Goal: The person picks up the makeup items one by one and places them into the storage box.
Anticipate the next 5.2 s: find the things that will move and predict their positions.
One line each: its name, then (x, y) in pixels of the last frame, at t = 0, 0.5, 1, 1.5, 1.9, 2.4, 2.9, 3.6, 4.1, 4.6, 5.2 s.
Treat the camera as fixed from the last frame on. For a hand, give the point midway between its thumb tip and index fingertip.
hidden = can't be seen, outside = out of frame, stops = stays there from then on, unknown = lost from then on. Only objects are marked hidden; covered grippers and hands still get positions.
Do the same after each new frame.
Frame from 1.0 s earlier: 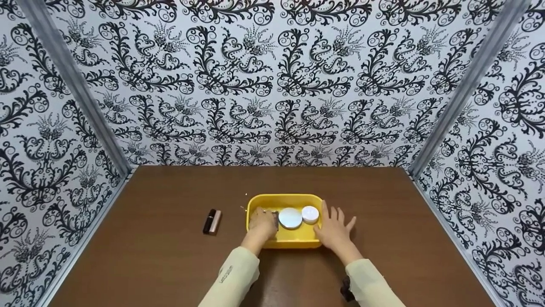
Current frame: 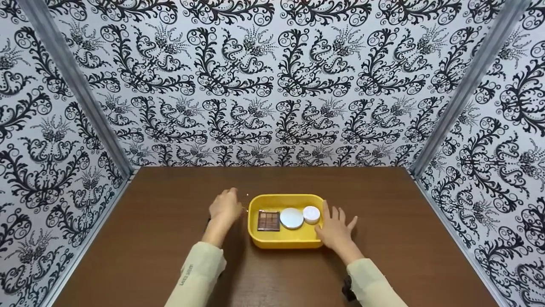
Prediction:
black lipstick tube: (211, 222) (211, 222) (211, 222) (211, 222) (211, 223) (211, 222) (209, 223) (211, 215) (226, 206) (242, 204) (258, 213)
left hand: (239, 200) (221, 209) (212, 221) (210, 223) (209, 223) (210, 222) (208, 226) (212, 218) (228, 208) (243, 209) (258, 216)

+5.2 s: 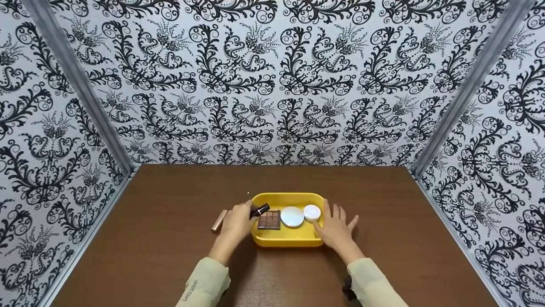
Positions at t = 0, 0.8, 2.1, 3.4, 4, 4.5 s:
black lipstick tube: (259, 211) (273, 225) (271, 230) stops
left hand: (258, 215) (273, 225) (263, 209) (219, 223) (217, 222) (222, 217)

